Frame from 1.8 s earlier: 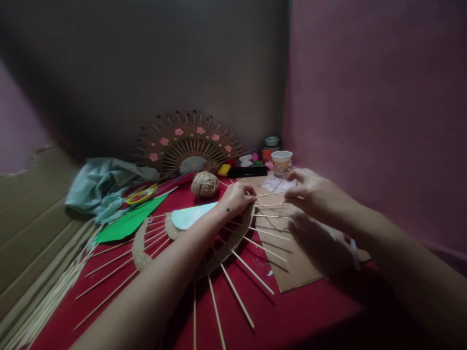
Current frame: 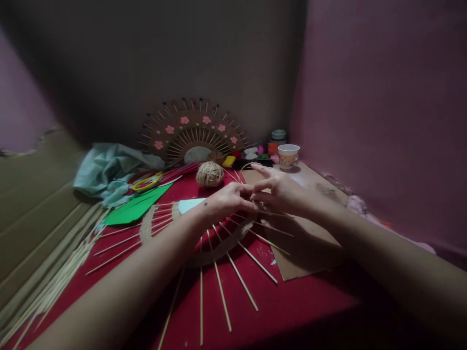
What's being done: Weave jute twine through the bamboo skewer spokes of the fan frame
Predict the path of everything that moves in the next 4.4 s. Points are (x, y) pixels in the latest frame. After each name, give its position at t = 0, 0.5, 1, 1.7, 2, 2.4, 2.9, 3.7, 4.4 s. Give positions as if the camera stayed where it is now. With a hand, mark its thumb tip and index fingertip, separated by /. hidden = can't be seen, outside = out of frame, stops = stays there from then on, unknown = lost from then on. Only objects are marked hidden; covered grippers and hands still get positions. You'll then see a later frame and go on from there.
bamboo skewer fan frame with pale blue center: (191, 210) (194, 213) (204, 213) (216, 214) (217, 213) (213, 211) (205, 219) (202, 217) (202, 218)
strand of jute twine: (247, 190) (250, 206) (200, 184) (203, 183) (201, 182) (197, 183) (189, 196) (181, 137) hidden
left hand: (261, 207)/(266, 203) (252, 215)/(250, 222) (204, 189)/(208, 190) (205, 190)/(214, 196) (202, 189)/(212, 198) (203, 190)/(211, 197) (173, 179)/(178, 177) (154, 91)/(158, 82) unknown
right hand: (255, 196)/(251, 198) (269, 187)/(261, 187) unknown

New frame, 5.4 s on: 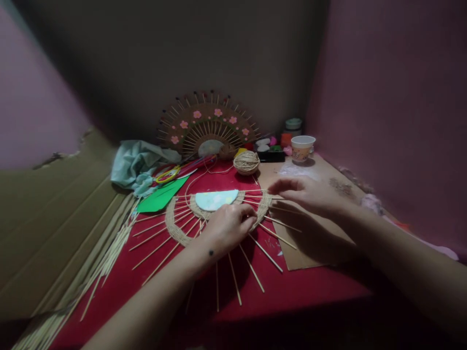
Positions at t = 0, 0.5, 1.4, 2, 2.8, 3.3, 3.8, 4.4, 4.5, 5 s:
strand of jute twine: (247, 220) (256, 222) (275, 236) (278, 246) (266, 245) (255, 251) (248, 239) (244, 246) stops
left hand: (255, 218)/(256, 222) (254, 225)/(256, 230) (276, 244)/(279, 251) (291, 275)/(295, 266) (294, 280)/(292, 282) (284, 277)/(285, 278) (232, 255)/(241, 253) (234, 252)/(231, 259) (235, 253)/(233, 259) (234, 255)/(236, 262)
right hand: (277, 198)/(269, 194) (273, 210)/(265, 215) (274, 222)/(267, 227) (277, 223)/(267, 227) (268, 227)/(270, 229) (269, 226)/(272, 228) (273, 216)/(269, 220) (269, 225)/(261, 226) (267, 229)/(257, 233) (268, 234)/(255, 233)

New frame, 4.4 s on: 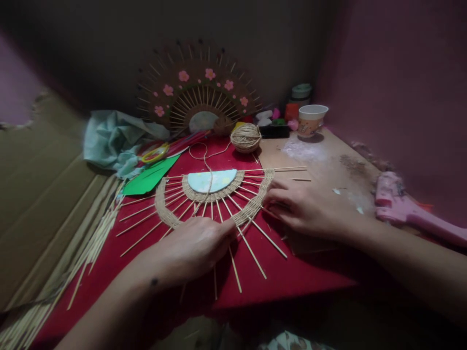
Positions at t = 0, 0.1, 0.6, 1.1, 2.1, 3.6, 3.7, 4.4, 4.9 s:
strand of jute twine: (242, 230) (242, 231) (241, 233) (240, 248) (266, 277) (214, 244) (212, 244) (206, 250) (203, 263)
left hand: (231, 238)/(228, 244) (233, 238)/(231, 244) (232, 241)/(234, 247) (234, 254)/(236, 260) (255, 306)/(257, 307) (197, 250)/(202, 255) (197, 250)/(202, 255) (196, 252)/(199, 260) (196, 268)/(195, 277)
right hand: (271, 208)/(262, 209) (269, 212)/(258, 217) (271, 218)/(255, 217) (259, 242)/(242, 241) (249, 240)/(251, 245) (257, 230)/(251, 227) (257, 230)/(250, 227) (225, 245)/(216, 250) (225, 252)/(217, 259)

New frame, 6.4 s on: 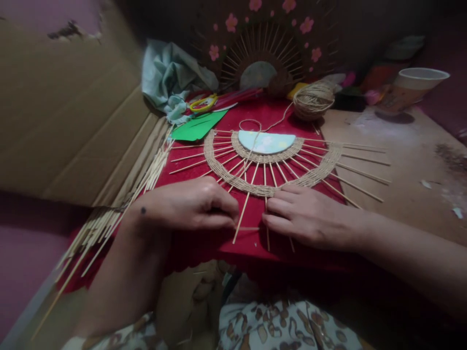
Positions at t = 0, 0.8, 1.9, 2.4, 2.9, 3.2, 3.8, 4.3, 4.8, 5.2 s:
bamboo skewer fan frame with pale blue center: (266, 157) (261, 158) (261, 159) (263, 159) (264, 159) (263, 159) (261, 158) (252, 153) (257, 161) (260, 161)
strand of jute twine: (247, 228) (230, 194) (218, 211) (203, 217) (204, 225) (205, 202) (207, 178) (198, 180) (188, 176) (183, 183)
left hand: (232, 222)/(228, 232) (217, 192)/(214, 198) (208, 215)/(208, 218) (197, 220)/(196, 226) (196, 232)/(188, 238) (193, 201)/(187, 209) (197, 173)/(193, 176) (190, 176)/(190, 179) (180, 175)/(183, 179) (179, 181)/(182, 186)
right hand: (274, 223)/(274, 225) (252, 203)/(248, 210) (229, 193)/(222, 200) (221, 203)/(222, 204) (221, 199)/(221, 202) (223, 200)/(224, 204) (225, 201)/(223, 208) (230, 181)/(222, 172) (207, 178)/(202, 186) (201, 178)/(199, 183)

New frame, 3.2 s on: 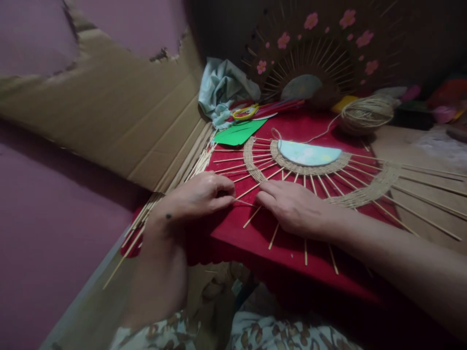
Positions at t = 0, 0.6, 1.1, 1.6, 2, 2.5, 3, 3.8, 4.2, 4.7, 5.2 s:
bamboo skewer fan frame with pale blue center: (308, 169) (306, 167) (300, 161) (301, 170) (303, 170) (303, 168) (304, 170) (305, 170) (307, 171) (305, 168) (306, 166)
strand of jute twine: (244, 202) (246, 181) (239, 181) (232, 176) (228, 182) (229, 182) (225, 166) (226, 167) (227, 167) (229, 184) (247, 158)
left hand: (234, 199)/(228, 206) (238, 174)/(233, 177) (230, 176)/(229, 179) (223, 174)/(224, 178) (221, 179)/(223, 184) (220, 178)/(223, 183) (210, 185)/(215, 190) (211, 188)/(211, 193) (212, 186)/(213, 193) (220, 176)/(222, 179) (239, 155)/(241, 154)
right hand: (262, 203)/(261, 207) (264, 204)/(260, 211) (273, 186)/(265, 176) (248, 180)/(241, 187) (241, 179)/(237, 183) (242, 178)/(237, 182) (238, 176)/(239, 178) (240, 176)/(240, 177) (241, 174)/(241, 176) (240, 187)/(242, 185) (264, 180)/(246, 173)

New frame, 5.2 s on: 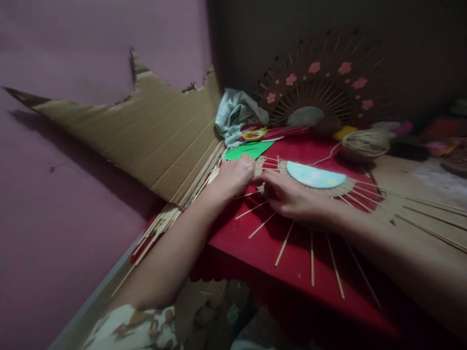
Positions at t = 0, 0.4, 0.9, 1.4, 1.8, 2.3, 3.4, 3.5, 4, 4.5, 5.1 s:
bamboo skewer fan frame with pale blue center: (312, 188) (314, 184) (314, 186) (311, 188) (309, 183) (315, 188) (306, 192) (306, 192) (305, 196) (316, 195) (320, 205)
strand of jute twine: (255, 175) (248, 173) (243, 172) (242, 169) (242, 169) (242, 169) (271, 148) (271, 150) (269, 147) (256, 172) (267, 170)
left hand: (249, 173)/(250, 172) (247, 165)/(255, 164) (275, 186)/(277, 185) (322, 230)/(321, 186) (342, 225)/(332, 188) (314, 175)/(308, 161) (250, 162)/(246, 160) (247, 160)/(246, 160) (247, 154)/(249, 153) (241, 153)/(249, 152) (260, 173)/(254, 175)
right hand: (273, 198)/(256, 190) (293, 210)/(284, 194) (302, 216)/(295, 184) (327, 192)/(327, 166) (337, 187)/(342, 168) (344, 177)/(342, 160) (284, 183)/(291, 167) (285, 180)/(291, 164) (287, 159)/(293, 165) (291, 173)/(297, 179) (301, 179)/(301, 176)

